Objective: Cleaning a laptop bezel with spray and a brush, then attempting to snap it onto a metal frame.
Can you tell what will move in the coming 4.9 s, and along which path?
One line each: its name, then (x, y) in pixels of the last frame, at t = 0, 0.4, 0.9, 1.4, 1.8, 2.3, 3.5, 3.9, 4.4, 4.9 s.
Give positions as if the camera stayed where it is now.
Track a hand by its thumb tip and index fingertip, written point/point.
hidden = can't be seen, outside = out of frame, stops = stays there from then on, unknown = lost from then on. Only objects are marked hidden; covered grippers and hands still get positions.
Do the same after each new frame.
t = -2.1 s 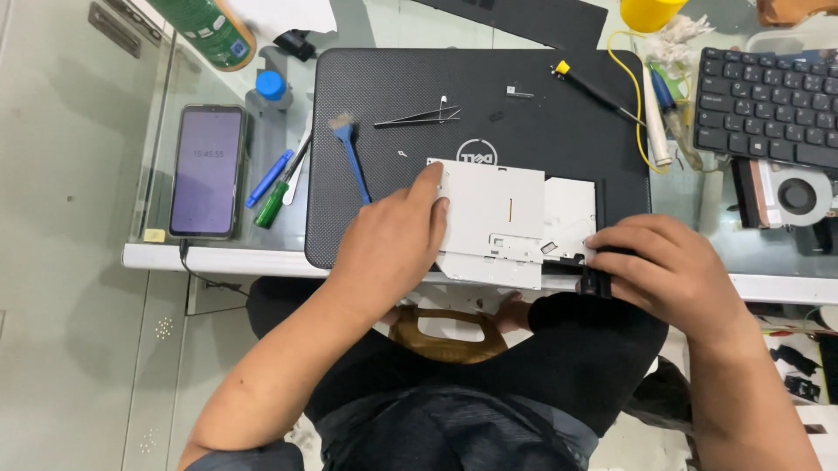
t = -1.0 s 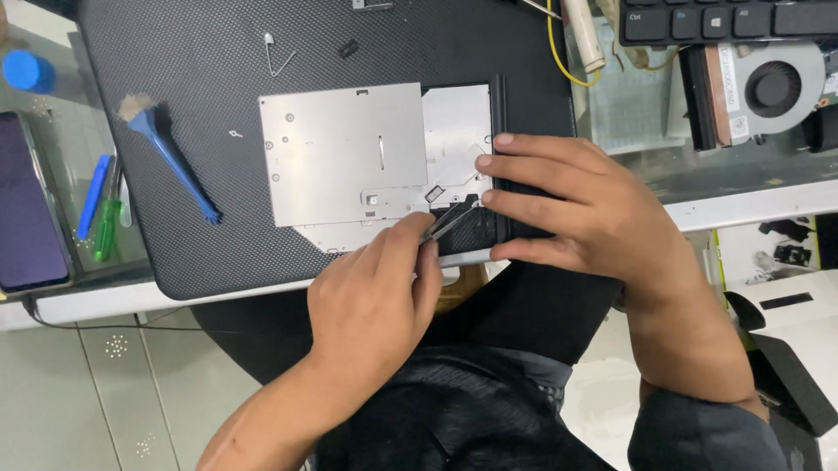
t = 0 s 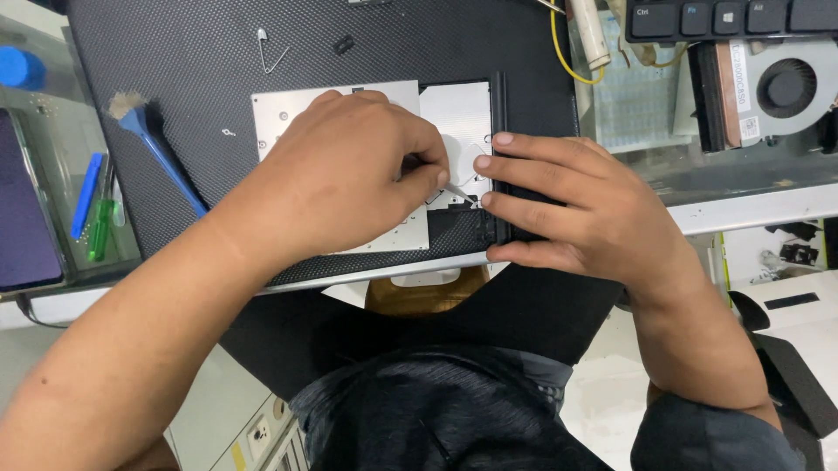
metal tweezers: (448, 186) (453, 184) (448, 186) (467, 206) (474, 208) (467, 221) (197, 62) (184, 86) stops
left hand: (436, 168)/(433, 186) (443, 165)/(443, 185) (434, 172)/(432, 186) (460, 209)/(449, 186) (460, 193)/(467, 184) (471, 194)/(468, 202) (189, 78)/(173, 81) (147, 75)/(123, 64) (145, 230)/(156, 211) (139, 232)/(157, 206)
right hand: (485, 258)/(491, 207) (486, 248)/(496, 208) (487, 247)/(498, 205) (488, 246)/(492, 200) (487, 243)/(492, 194) (487, 240)/(493, 195) (493, 241)/(496, 198) (509, 258)/(501, 189) outside outside

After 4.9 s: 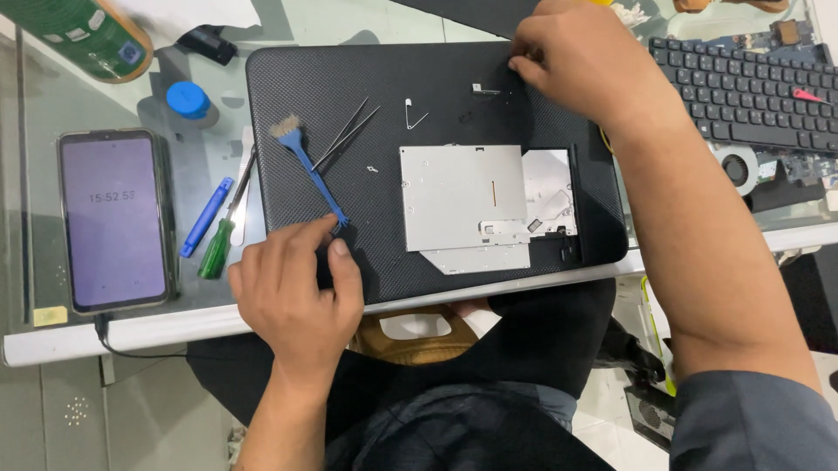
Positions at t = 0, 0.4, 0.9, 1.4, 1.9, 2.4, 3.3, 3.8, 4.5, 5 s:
black screwdriver with yellow cap: (549, 75) (549, 75) (549, 75) (549, 75) (549, 75) (549, 75) (568, 99) hidden hidden hidden
left hand: (331, 239)/(333, 222) (327, 249)/(335, 229) (126, 310)/(120, 293) (234, 225)/(229, 213) (313, 147)/(320, 134) (416, 145)/(422, 133) (562, 84)/(577, 91) (555, 57)/(542, 35) unknown
right hand: (519, 63)/(520, 59) (522, 55)/(528, 52) (566, 112)/(563, 98) (601, 111)/(601, 100) (603, 102)/(591, 98) (599, 105)/(590, 100) (732, 53)/(735, 54) unknown

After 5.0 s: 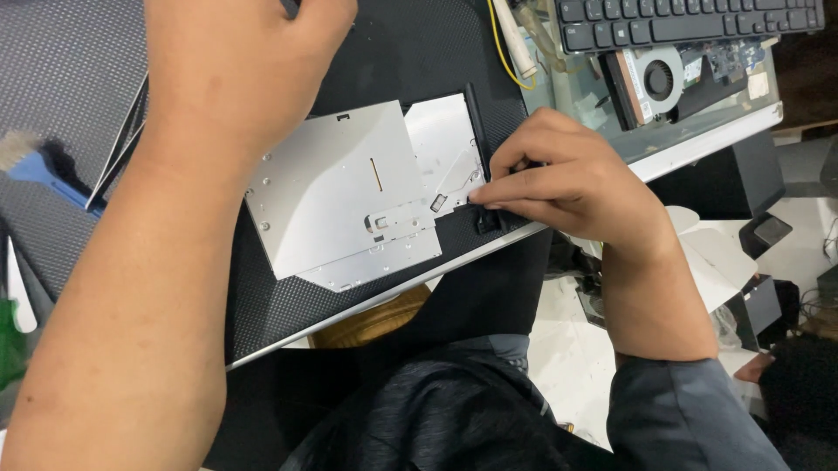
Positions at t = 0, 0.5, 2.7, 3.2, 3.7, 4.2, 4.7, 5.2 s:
black screwdriver with yellow cap: hidden hidden hidden (439, 184) (442, 207) (444, 206) (433, 195) (396, 143)
right hand: (490, 195)/(474, 199) (495, 192)/(489, 180) (496, 199)/(499, 186) (504, 206)/(503, 193) (496, 237)/(502, 204) (493, 231)/(499, 203) (491, 230)/(498, 200) (481, 219)/(482, 206)

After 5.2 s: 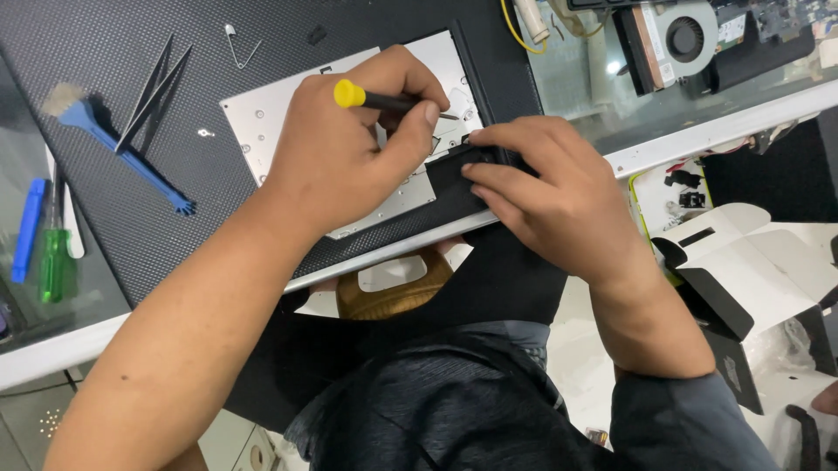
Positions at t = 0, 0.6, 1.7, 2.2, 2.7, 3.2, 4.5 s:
metal tweezers: (153, 96) (153, 96) (153, 96) (153, 96) (153, 96) (175, 73) (460, 156)
black screwdriver with yellow cap: (392, 103) (398, 112) (419, 138) (425, 158) (225, 215) (232, 167) (232, 167)
left hand: (425, 112)/(432, 118) (425, 123)/(433, 129) (445, 140)/(449, 133) (447, 147)/(453, 143) (218, 234)/(229, 218) (182, 106)/(137, 68) (454, 177)/(445, 177)
right hand: (472, 180)/(472, 167) (481, 127)/(480, 128) (489, 126)/(478, 124) (490, 138)/(483, 132) (498, 130)/(492, 130) (515, 129)/(495, 133) (514, 132)/(491, 129)

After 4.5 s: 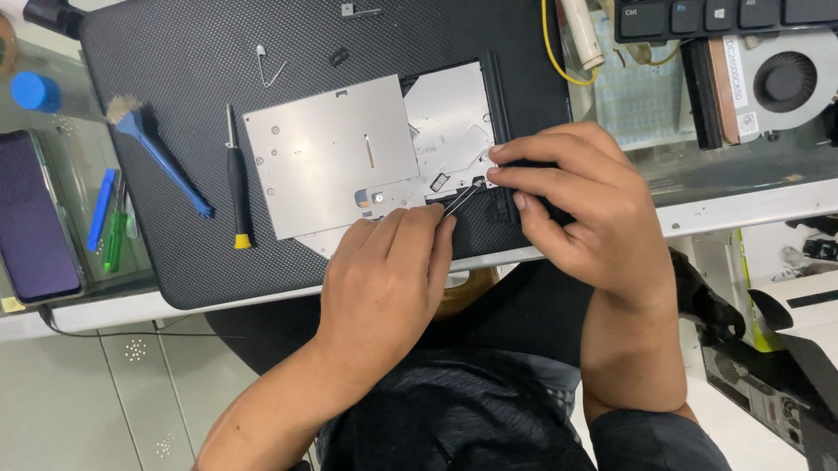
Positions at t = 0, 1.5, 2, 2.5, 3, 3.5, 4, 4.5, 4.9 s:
metal tweezers: (456, 203) (436, 221) (402, 220) (358, 237) (370, 237) (372, 239) (386, 230) (56, 276) (82, 297)
left hand: (447, 223)/(437, 222) (418, 232)/(425, 239) (388, 224)/(396, 237) (351, 240)/(357, 234) (375, 239)/(378, 236) (380, 240)/(382, 233) (371, 241)/(379, 245) (63, 293)/(73, 293) (79, 315)/(87, 309)
right hand: (516, 185)/(492, 178) (514, 187)/(496, 182) (416, 206)/(413, 198) (419, 199)/(420, 183) (423, 202)/(421, 187) (424, 202)/(416, 187) (420, 212)/(414, 174) (372, 191)/(351, 180) (227, 222)/(251, 228)

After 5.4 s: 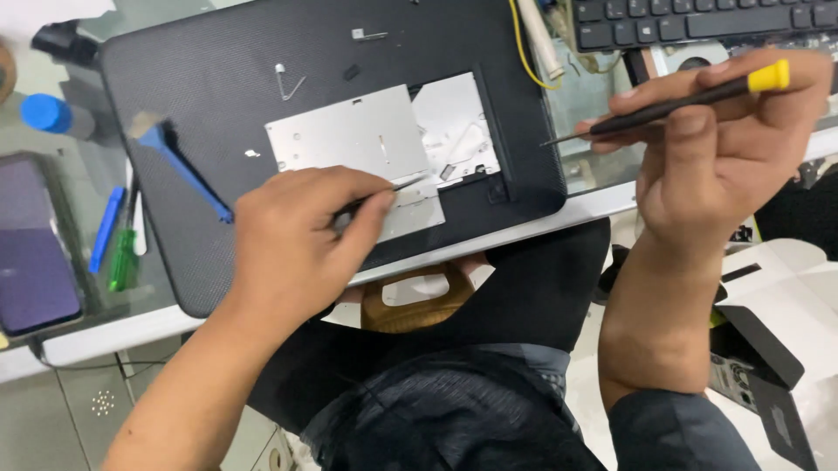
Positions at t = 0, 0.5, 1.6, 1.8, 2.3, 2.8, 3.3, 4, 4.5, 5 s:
metal tweezers: (386, 192) (466, 165) (465, 170) (468, 168) (457, 179) (464, 179) stops
black screwdriver with yellow cap: (674, 107) (595, 134) (584, 142) (591, 136) (582, 141) (573, 147) (572, 146) (518, 155) (513, 153) (535, 159)
left hand: (377, 194)/(382, 201) (461, 153)/(457, 165) (458, 155)/(452, 168) (459, 160)/(459, 167) (456, 175)/(456, 181) (454, 176)/(454, 182) (456, 177)/(455, 182) (455, 182)/(450, 185) stops
right hand: (689, 111)/(711, 85) (607, 132)/(628, 113) (589, 141)/(611, 121) (605, 132)/(620, 116) (601, 135)/(614, 122) (589, 145)/(603, 126) (587, 148)/(600, 126) (507, 162)/(506, 141) (512, 164)/(532, 115) (519, 171)/(568, 138)

